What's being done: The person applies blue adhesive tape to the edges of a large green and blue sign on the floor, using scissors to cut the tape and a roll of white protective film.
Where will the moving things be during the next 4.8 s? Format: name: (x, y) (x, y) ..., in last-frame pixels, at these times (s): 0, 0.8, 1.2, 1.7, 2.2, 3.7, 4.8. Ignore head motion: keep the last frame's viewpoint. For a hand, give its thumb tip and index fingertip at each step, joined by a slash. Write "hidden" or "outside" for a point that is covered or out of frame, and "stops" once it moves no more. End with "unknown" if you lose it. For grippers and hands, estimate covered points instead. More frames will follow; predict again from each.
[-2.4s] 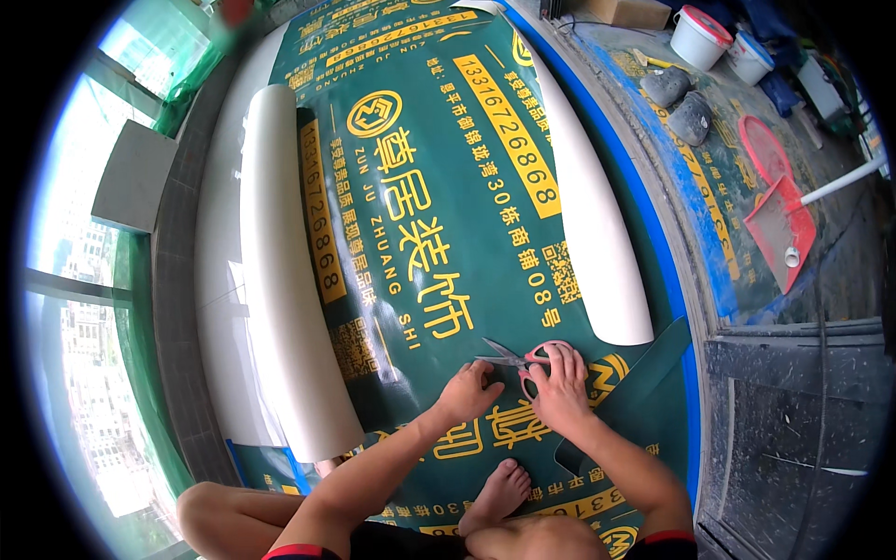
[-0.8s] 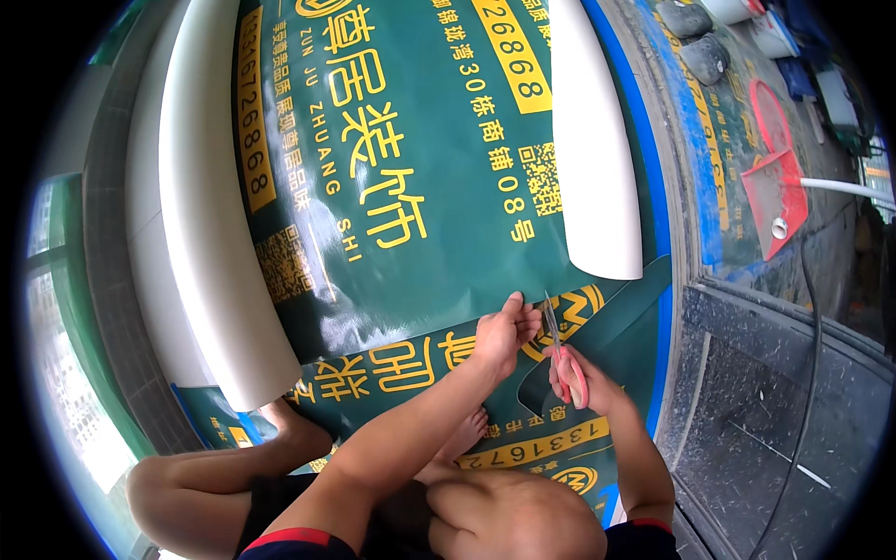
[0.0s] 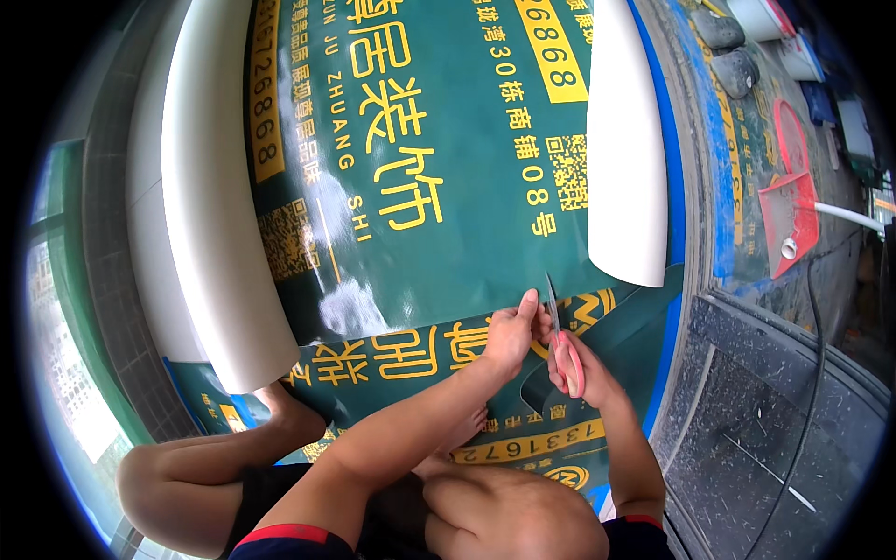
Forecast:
pink-handled scissors: (561, 340) (563, 342) (561, 335) (562, 328) (562, 322) (545, 175) (513, 102)
left hand: (532, 288)/(544, 316) (534, 290)/(546, 316) (536, 293)/(548, 319) (539, 293)/(549, 321) (541, 294)/(552, 322) (552, 305)/(560, 338) (386, 156)/(363, 180)
right hand: (558, 343)/(543, 344) (555, 344)/(545, 345) (556, 335)/(547, 343) (557, 325)/(547, 336) (557, 316)/(548, 330) (533, 154)/(535, 190) (497, 80)/(500, 116)

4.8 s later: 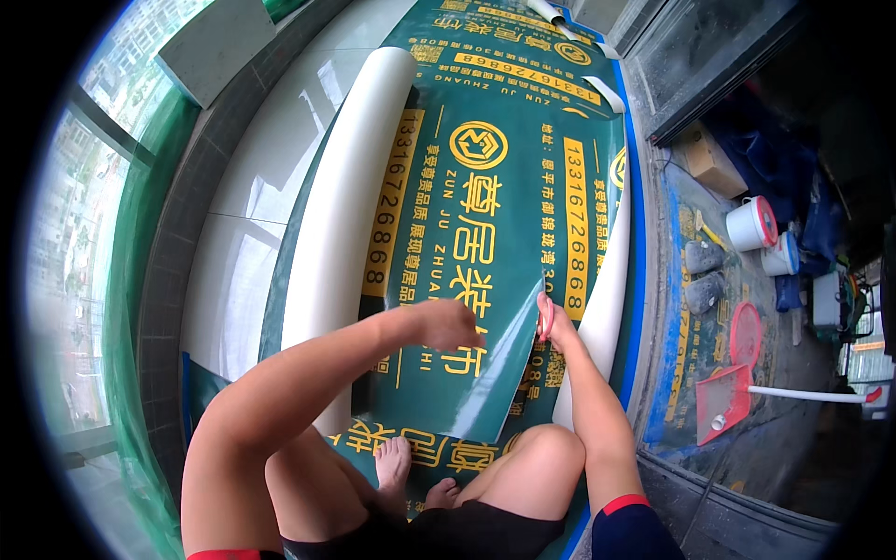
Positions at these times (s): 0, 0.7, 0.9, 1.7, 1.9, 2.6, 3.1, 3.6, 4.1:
pink-handled scissors: (543, 308) (543, 315) (533, 315) (542, 333) (543, 329) (559, 244) (562, 179) (559, 100) (620, 121)
left hand: (483, 345)/(459, 345) (509, 379)/(492, 382) (532, 367)/(514, 351) (524, 374)/(515, 364) (526, 377)/(519, 371) (521, 384)/(523, 378) (528, 386)/(529, 381) (535, 386)/(535, 385) (541, 368)/(538, 359)
right hand: (540, 292)/(532, 313) (538, 301)/(530, 319) (524, 302)/(521, 322) (534, 328)/(532, 335) (538, 323)/(535, 333) (553, 237)/(552, 252) (559, 168)/(553, 186) (555, 85)/(553, 106) (607, 125)/(622, 122)

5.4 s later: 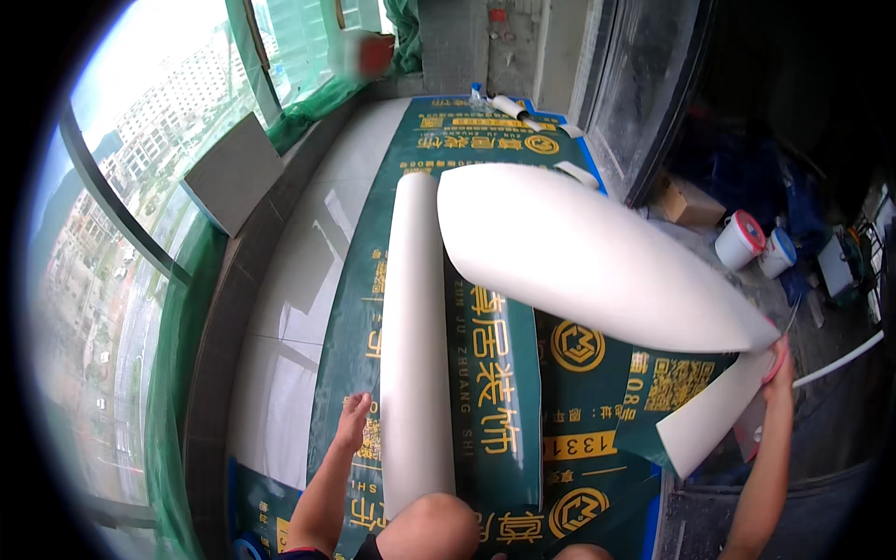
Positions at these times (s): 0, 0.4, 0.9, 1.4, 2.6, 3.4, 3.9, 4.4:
pink-handled scissors: (778, 353) (750, 351) (560, 421) (475, 391) (322, 165) (349, 248) stops
large white roll of protective film: (416, 343) (495, 421) (567, 341) (567, 341) (567, 341) hidden hidden hidden
green printed film piece with white backing: (644, 294) (619, 332) (467, 399) (380, 400) (313, 295) (294, 368) (293, 369) (282, 371)
left hand: (363, 396)/(361, 391) (501, 378)/(476, 348) (473, 456)/(469, 427) (337, 456)/(321, 437) (327, 416)/(322, 394) (300, 492)/(285, 506) (322, 462)/(305, 485) (263, 473)/(246, 480)
right hand: (767, 337)/(758, 328) (734, 337)/(724, 330) (547, 415)/(542, 406) (479, 395)/(484, 377) (328, 154)/(328, 157) (352, 247)/(362, 238) (350, 241)/(354, 228) (352, 241)/(351, 228)

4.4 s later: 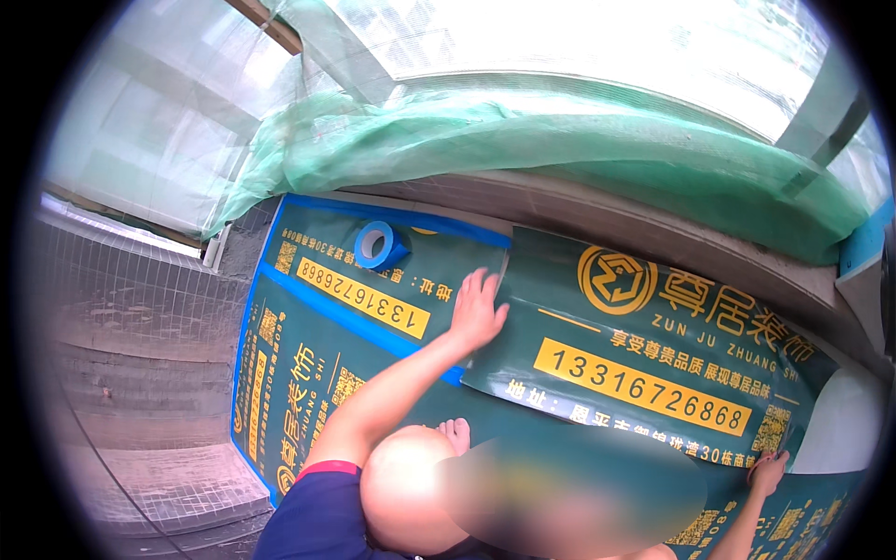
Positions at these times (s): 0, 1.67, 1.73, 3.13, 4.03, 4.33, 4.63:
pink-handled scissors: (763, 463) (738, 500) (741, 492) (673, 382) stops
green printed film piece with white backing: (651, 350) (638, 409) (639, 406) (576, 311) stops
green printed sheet with blue-taped edges: (381, 283) (391, 253) (388, 249) (341, 260) (329, 252) (335, 251) (343, 252)
left hand: (505, 309)/(494, 276) (406, 235)/(401, 232) (402, 230)/(397, 228) (383, 286)/(404, 283) (436, 240)/(425, 238) (461, 237)/(436, 238) (480, 231)/(460, 231)
right hand: (770, 452)/(783, 450) (741, 488)/(746, 487) (744, 481)/(749, 480) (525, 280)/(533, 262) (423, 221)/(430, 229) (444, 206)/(453, 214) (451, 200)/(458, 207)

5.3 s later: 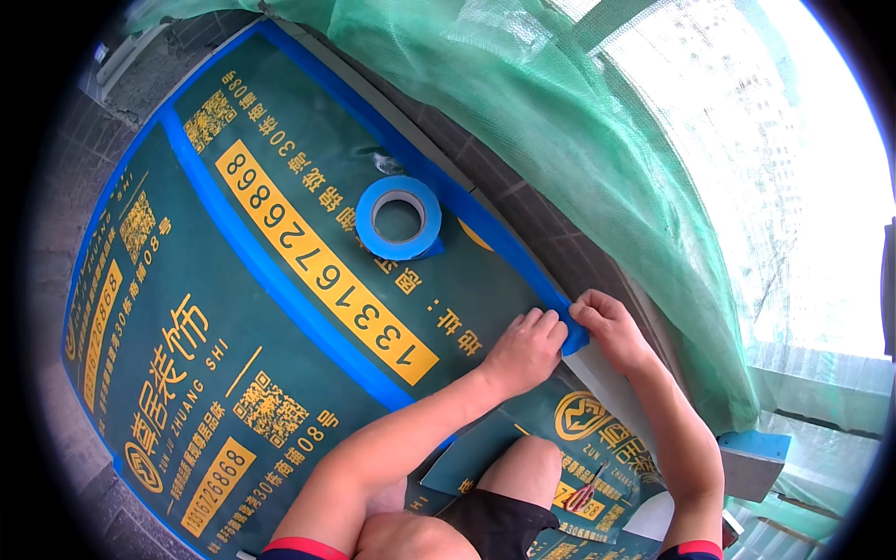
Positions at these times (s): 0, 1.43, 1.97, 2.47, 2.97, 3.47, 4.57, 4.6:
green printed sheet with blue-taped edges: (350, 231) (360, 236) (396, 247) (391, 246) (412, 261) (400, 262) (419, 274) (420, 276)
left hand: (556, 346)/(555, 342) (565, 303)/(564, 298) (508, 268)/(522, 254) (528, 307)/(530, 305) (546, 291)/(548, 289) stops
right hand: (574, 305)/(574, 318) (565, 309)/(559, 302) (553, 320)/(560, 320) (550, 331)/(559, 329) (565, 335)/(580, 301) (552, 311)/(539, 314) (539, 312)/(535, 320) (539, 311)/(536, 320)

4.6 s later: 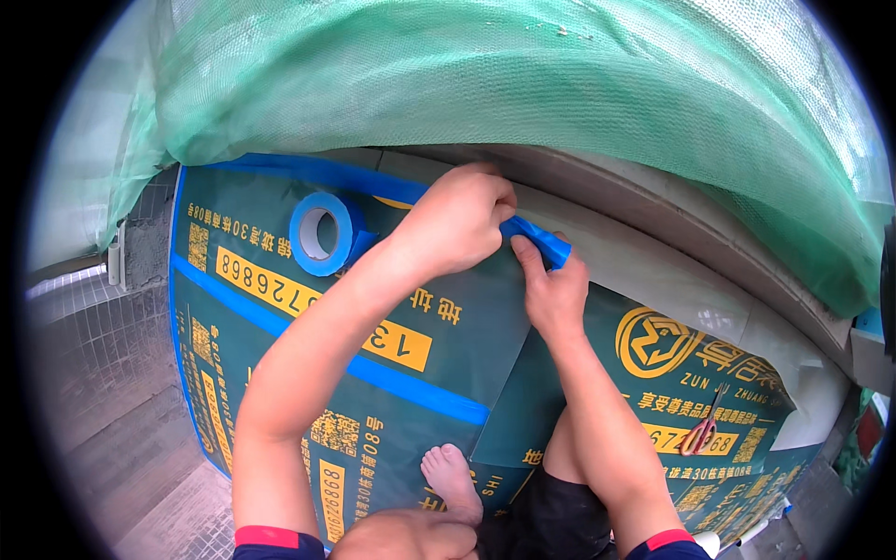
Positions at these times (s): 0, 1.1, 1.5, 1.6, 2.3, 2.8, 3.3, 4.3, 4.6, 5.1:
left hand: (499, 213)/(504, 206) (523, 217)/(526, 212) (525, 214)/(532, 211) (525, 215)/(530, 211) (527, 209)/(533, 198) (536, 227)/(543, 219) (534, 229)/(549, 225) (524, 261)/(522, 220) (537, 260)/(539, 216) (556, 259)/(562, 222)
right hand: (518, 240)/(528, 249) (524, 236)/(521, 251) (525, 234)/(526, 253) (524, 235)/(526, 250) (543, 234)/(542, 239) (543, 237)/(544, 244) (541, 239)/(542, 249) (553, 230)/(564, 243) (570, 267)/(588, 261) (569, 341)/(578, 326)

